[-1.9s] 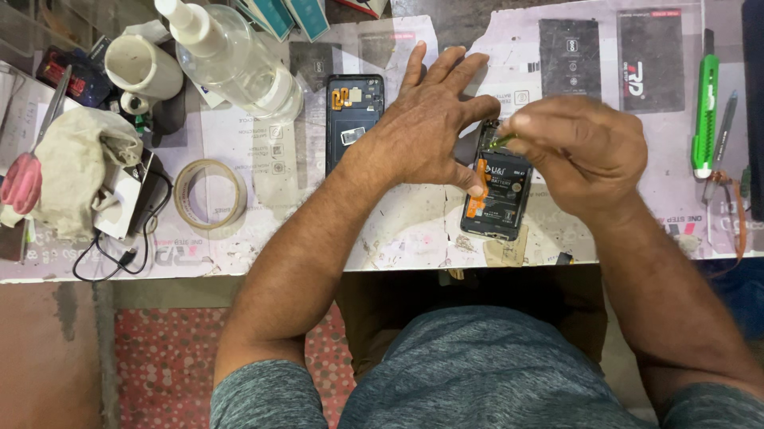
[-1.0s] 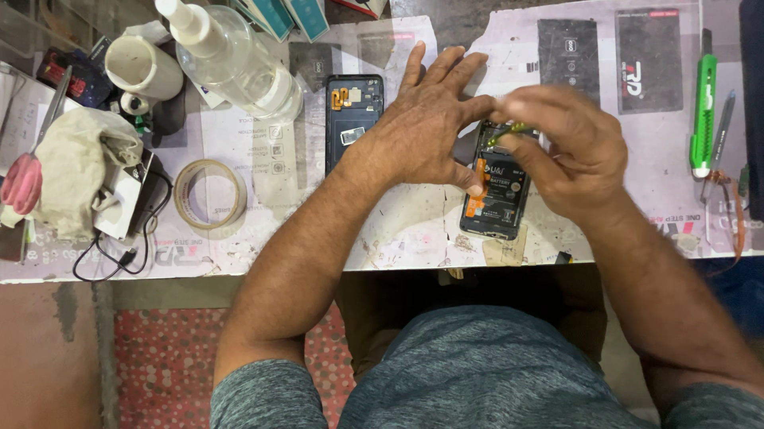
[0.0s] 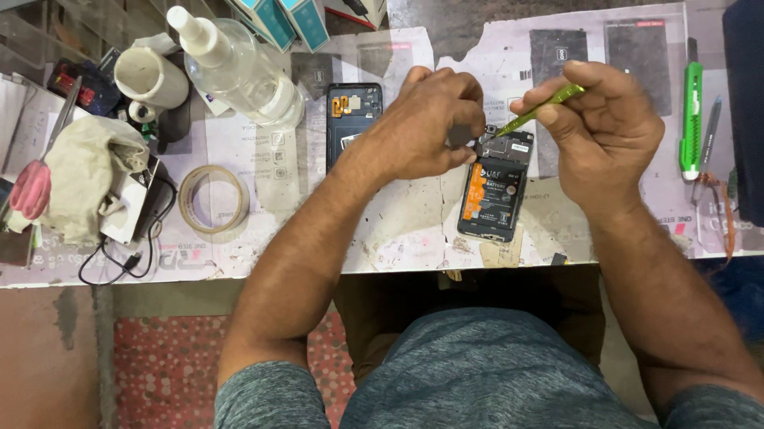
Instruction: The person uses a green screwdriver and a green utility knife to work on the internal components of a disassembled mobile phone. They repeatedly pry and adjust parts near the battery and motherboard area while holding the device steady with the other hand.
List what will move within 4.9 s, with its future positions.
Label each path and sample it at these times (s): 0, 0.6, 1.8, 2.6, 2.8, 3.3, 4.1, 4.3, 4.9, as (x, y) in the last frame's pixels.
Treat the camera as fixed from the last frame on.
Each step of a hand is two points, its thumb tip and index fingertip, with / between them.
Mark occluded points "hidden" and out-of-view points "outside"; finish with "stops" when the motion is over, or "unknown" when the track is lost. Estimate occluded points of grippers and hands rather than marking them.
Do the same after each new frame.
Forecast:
green precision screwdriver: (535, 112) (568, 94) (559, 239) (517, 210) (515, 209) (513, 212) (509, 203) (506, 202) (504, 198)
opened phone with exposed battery: (495, 184) (498, 189) (504, 200) stops
left hand: (474, 162)/(473, 140) (420, 125)/(415, 128) (481, 177)/(500, 142) (476, 174)/(489, 143) (477, 173)/(489, 144) (487, 171)/(493, 146) (490, 169)/(504, 145) stops
right hand: (543, 102)/(566, 68) (571, 73)/(615, 35) (548, 241)/(589, 237) (514, 224)/(514, 211) (515, 231)/(509, 213) (525, 235)/(507, 216) (523, 223)/(506, 209) (519, 223)/(502, 208) (515, 219)/(497, 205)

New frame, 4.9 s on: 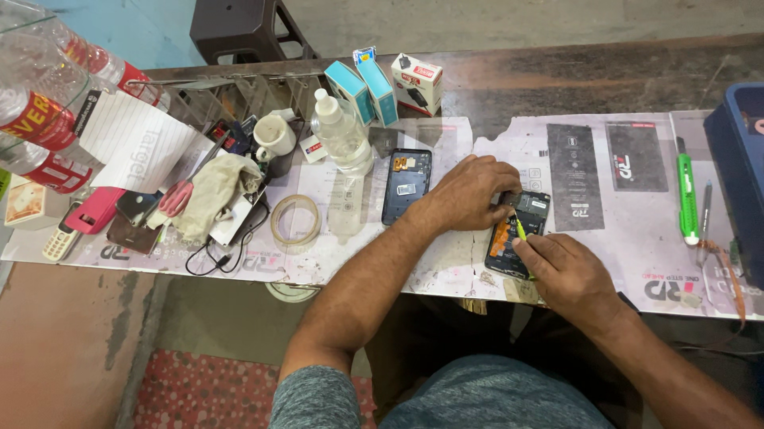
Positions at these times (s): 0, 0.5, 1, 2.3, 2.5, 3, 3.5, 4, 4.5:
green precision screwdriver: (522, 235) (521, 235) (522, 232) (569, 244) (595, 188) (601, 159) (601, 154) (614, 149) (617, 157)
opened phone with exposed battery: (517, 234) (516, 234) (517, 233) (518, 234) (517, 233) (517, 222) (522, 210) (522, 205) (522, 199)
left hand: (514, 213)/(521, 193) (511, 213)/(520, 195) (504, 210)/(517, 194) (506, 208)/(507, 202) (507, 208)/(513, 194) (504, 208)/(523, 144) (505, 202)/(524, 142) stops
right hand: (532, 255)/(515, 238) (536, 263)/(517, 241) (532, 263)/(520, 240) (547, 233)/(560, 219) (573, 180)/(582, 172) (594, 157)/(625, 130) (600, 159)/(632, 134) (611, 154)/(632, 128) (610, 154)/(603, 164)

